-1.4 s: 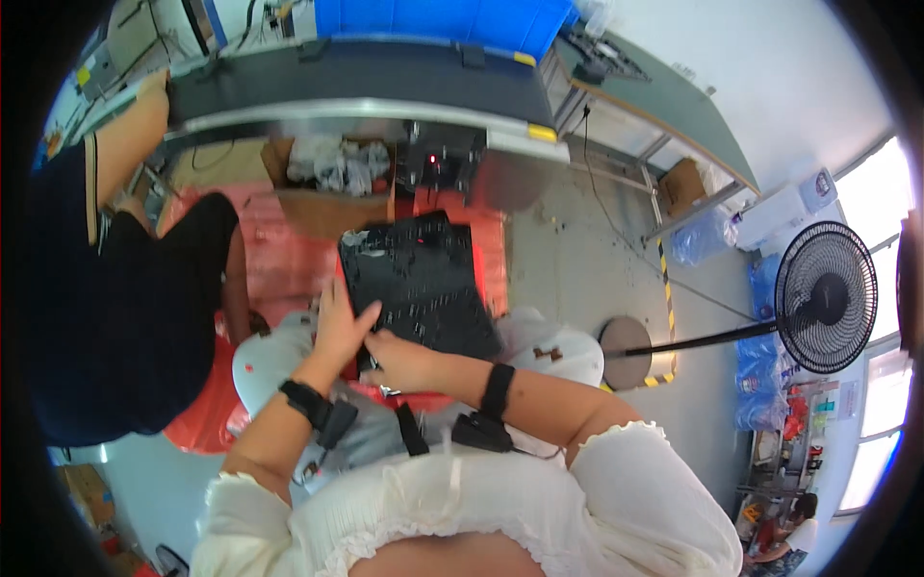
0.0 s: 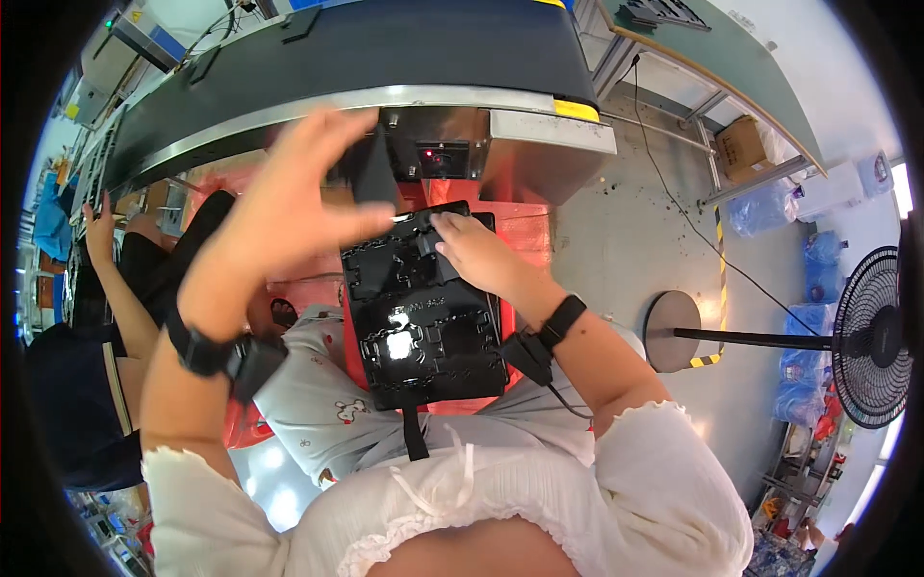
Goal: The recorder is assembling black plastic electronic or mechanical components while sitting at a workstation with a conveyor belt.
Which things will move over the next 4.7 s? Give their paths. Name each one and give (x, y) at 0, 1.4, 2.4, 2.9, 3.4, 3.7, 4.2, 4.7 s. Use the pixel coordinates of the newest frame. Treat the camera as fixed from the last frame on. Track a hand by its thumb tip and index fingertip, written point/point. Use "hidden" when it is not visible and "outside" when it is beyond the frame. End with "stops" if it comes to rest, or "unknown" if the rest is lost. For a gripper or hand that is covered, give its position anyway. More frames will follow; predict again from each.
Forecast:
black plastic tray: (98, 159) (98, 159) (98, 159) (346, 106) (345, 144) (237, 388) (459, 320) (431, 306)
small flat black component: (372, 170) (382, 269) (382, 269) (382, 269) (382, 269) (382, 269) hidden hidden
small flat black component: (300, 25) (504, 9) (465, 354) (465, 354) (465, 354) (465, 354) hidden hidden
small flat black component: (204, 65) hidden (393, 360) (396, 366) (412, 379) (412, 379) hidden hidden
left hand: (367, 212)/(373, 115) (373, 25)/outside (402, 373)/(406, 322) (403, 355)/(406, 325) (403, 348)/(394, 321) (408, 335)/(354, 285) (368, 317)/(370, 301) (378, 299)/(363, 262)
right hand: (445, 249)/(435, 223) outside (469, 318)/(461, 282) (429, 119)/(390, 88) (479, 146)/(463, 125) (460, 353)/(428, 319) (434, 401)/(429, 360) (483, 298)/(508, 299)

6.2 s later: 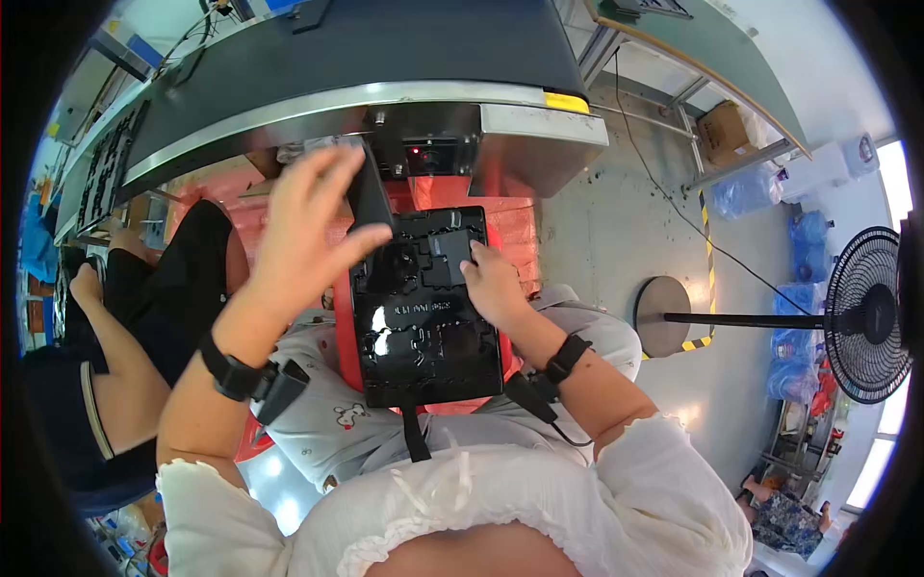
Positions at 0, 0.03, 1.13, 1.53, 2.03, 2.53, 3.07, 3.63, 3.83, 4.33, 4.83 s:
black plastic tray: (111, 162) (111, 162) (111, 162) (111, 162) (111, 162) (304, 131) (376, 326) (425, 308) stops
small flat black component: (368, 188) (372, 213) (384, 265) (384, 265) (384, 265) (384, 265) hidden hidden hidden hidden hidden
small flat black component: (309, 14) (309, 14) outside (466, 311) (465, 340) (462, 346) hidden hidden hidden hidden hidden
small flat black component: (188, 66) (188, 66) (318, 10) (344, 168) (400, 349) (399, 355) hidden hidden hidden hidden hidden
small flat black component: hidden hidden hidden hidden hidden hidden hidden (289, 29) (324, 19) (414, 5) (452, 279)
small flat black component: hidden hidden hidden hidden hidden hidden hidden (165, 85) (165, 85) (165, 85) (250, 162)
left hand: (373, 222)/(357, 141) (378, 250)/(363, 172) outside (392, 22)/outside (411, 376)/(410, 318) (405, 376)/(400, 340) (322, 321)/(324, 306) (373, 314)/(362, 310) (373, 320)/(359, 321) (221, 90)/(220, 69) (294, 37)/(282, 8)
right hand: (465, 264)/(470, 248) (464, 268)/(472, 244) outside (477, 304)/(464, 278) (477, 380)/(459, 356) (392, 114)/(381, 76) (418, 405)/(396, 365) (471, 351)/(475, 301) (420, 304)/(398, 261) (406, 5)/outside (456, 265)/(437, 242)

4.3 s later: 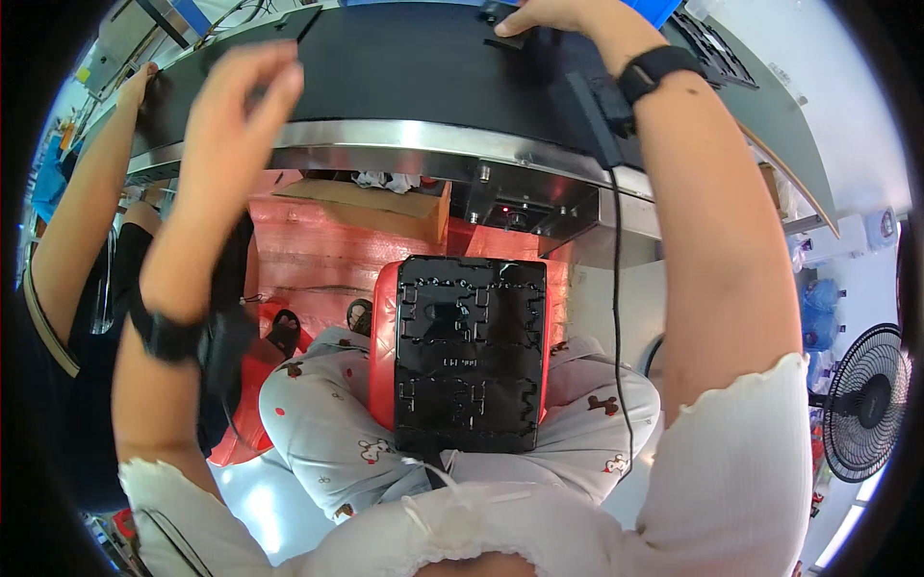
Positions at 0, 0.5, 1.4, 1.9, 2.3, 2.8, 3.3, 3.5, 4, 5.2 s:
black plastic tray: hidden hidden hidden hidden (112, 152) (112, 152) (112, 152) (112, 152) (112, 152) (428, 371)
small flat black component: (505, 29) (514, 343) (514, 305) (510, 317) (510, 317) (510, 317) (510, 317) (510, 317) (510, 317) hidden
small flat black component: (299, 25) (353, 152) (433, 308) (457, 314) (447, 306) (437, 313) (437, 313) (437, 313) (437, 313) hidden
small flat black component: hidden hidden (240, 47) (240, 47) (240, 47) outside (504, 390) (501, 398) (495, 395) hidden
small flat black component: hidden hidden (157, 91) (157, 91) (157, 91) (157, 91) (264, 247) (319, 305) (426, 396) hidden
left hand: (285, 85)/(286, 57) (372, 36)/outside (439, 341)/(435, 284) (453, 347)/(452, 308) (471, 361)/(469, 311) (343, 40)/(342, 30) (353, 35)/(336, 7) (387, 57)/(351, 34) (437, 433)/(443, 385) (345, 372)/(345, 350)
right hand: (505, 31)/(511, 10) (524, 334)/(507, 307) (505, 332)/(502, 294) (517, 384)/(503, 357) outside outside (508, 385)/(501, 365) (512, 393)/(503, 377) (502, 418)/(501, 399) (444, 480)/(436, 448)

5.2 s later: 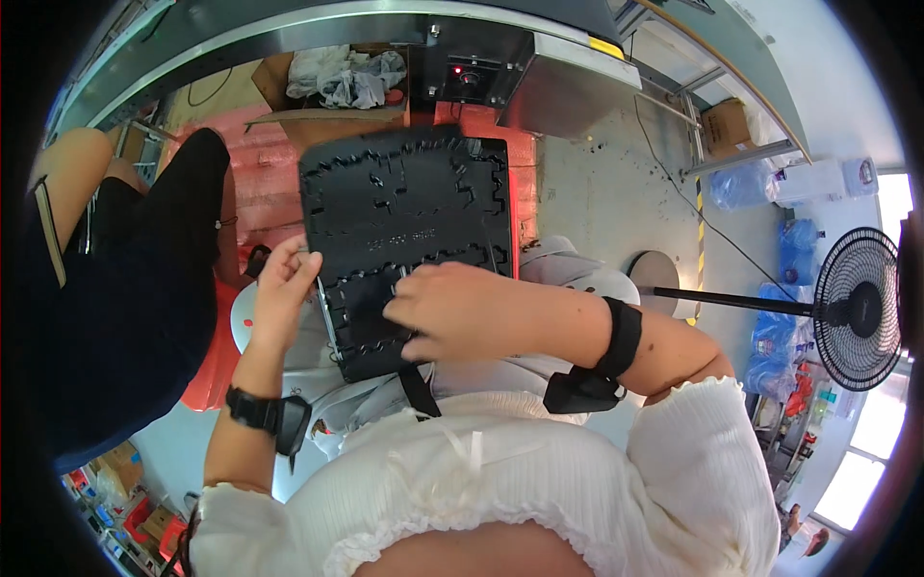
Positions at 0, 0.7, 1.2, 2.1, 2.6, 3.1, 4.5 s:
black plastic tray: (397, 248) (434, 233) stops
small flat black component: hidden outside outside outside (495, 153) (470, 187) (475, 183)
small flat black component: hidden outside outside outside (288, 57) (410, 171) (403, 184)
small flat black component: hidden hidden (166, 11) (166, 11) hidden hidden (519, 141)
left hand: (314, 258)/(315, 240) (355, 229)/(353, 222) (359, 239)/(352, 241) outside outside (412, 201)/(413, 133) outside
right hand: (420, 357)/(409, 321) (486, 257)/(504, 269) (490, 260)/(497, 282) outside (506, 146)/(488, 120) (484, 221)/(476, 190) (547, 124)/(541, 110)

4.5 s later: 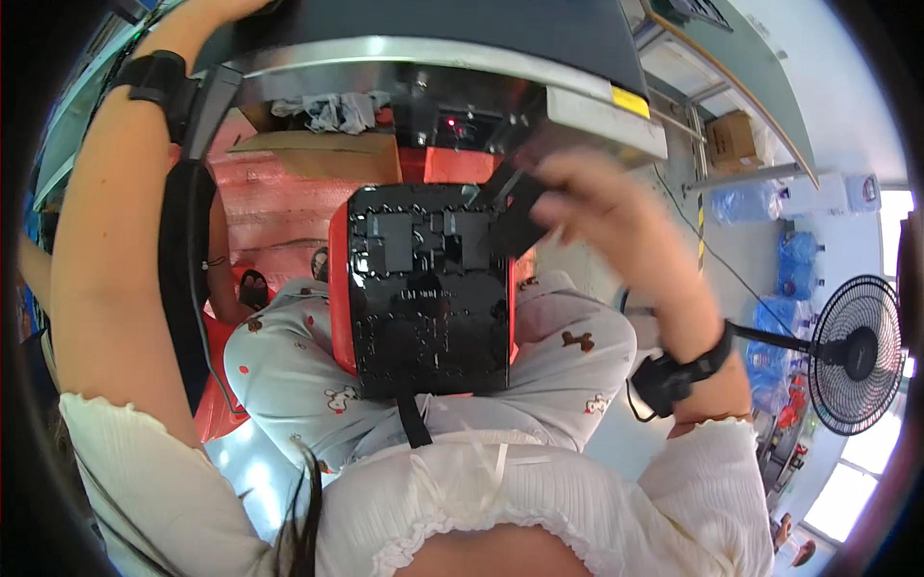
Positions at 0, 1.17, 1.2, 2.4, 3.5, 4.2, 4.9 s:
black plastic tray: (273, 49) (273, 49) (273, 49) (536, 62) (717, 369) (459, 316) (432, 296)
small flat black component: (515, 209) (457, 323) (455, 326) (469, 344) (470, 321) hidden hidden
small flat black component: hidden (406, 342) (404, 343) (396, 337) (385, 324) hidden hidden
left hand: outside (419, 376)/(413, 315) (416, 375)/(410, 318) (396, 362)/(406, 330) (466, 354)/(482, 330) (386, 285)/(380, 265) (372, 303)/(353, 266)
right hand: (549, 203)/(543, 178) (469, 336)/(455, 307) (469, 335)/(455, 306) (606, 135)/(586, 84) (721, 394)/(750, 342) (387, 398)/(401, 328) outside

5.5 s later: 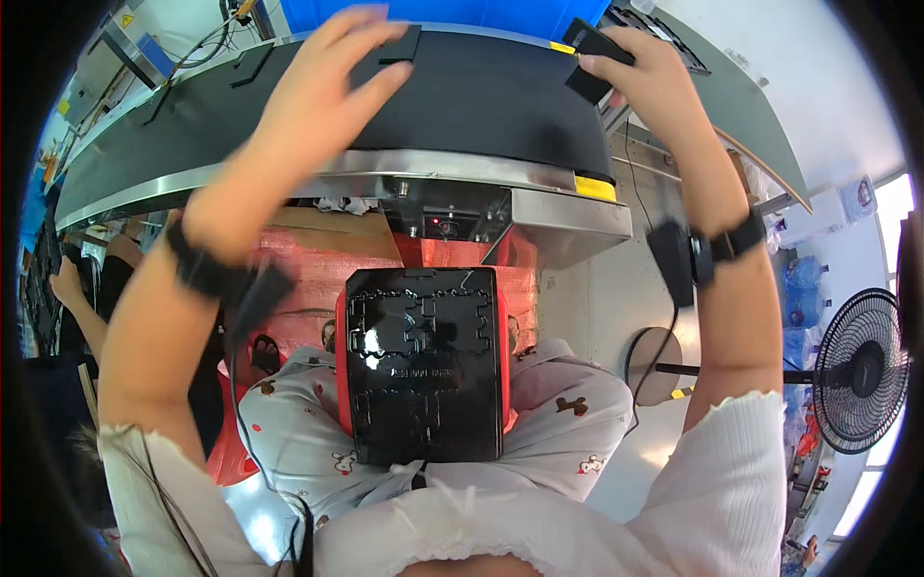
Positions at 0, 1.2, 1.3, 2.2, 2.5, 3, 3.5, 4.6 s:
black plastic tray: hidden (129, 190) (129, 190) (129, 190) (129, 190) (129, 190) (386, 159) (507, 426)
small flat black component: (595, 61) (460, 316) (460, 316) (460, 316) (460, 316) (460, 316) (460, 316) hidden
small flat black component: (400, 45) (389, 315) stops
small flat black component: (251, 65) (251, 65) (251, 65) (486, 362) (460, 405) (458, 437) (458, 437) hidden
small flat black component: (154, 104) (154, 104) (154, 104) (340, 98) (434, 115) (390, 401) (401, 402) (402, 387)
left hand: (379, 88)/(385, 43) (403, 347)/(406, 309) (403, 346)/(406, 309) (428, 73)/(403, 42) (456, 144)/(453, 92) (406, 434)/(404, 391) (416, 423)/(402, 383) (395, 395)/(345, 350)
right hand: (579, 66)/(583, 51) (482, 280)/(469, 233) (495, 234)/(482, 185) (493, 352)/(488, 327) (464, 414)/(456, 386) (452, 419)/(438, 389) (470, 233)/(464, 176) (588, 367)/(573, 366)

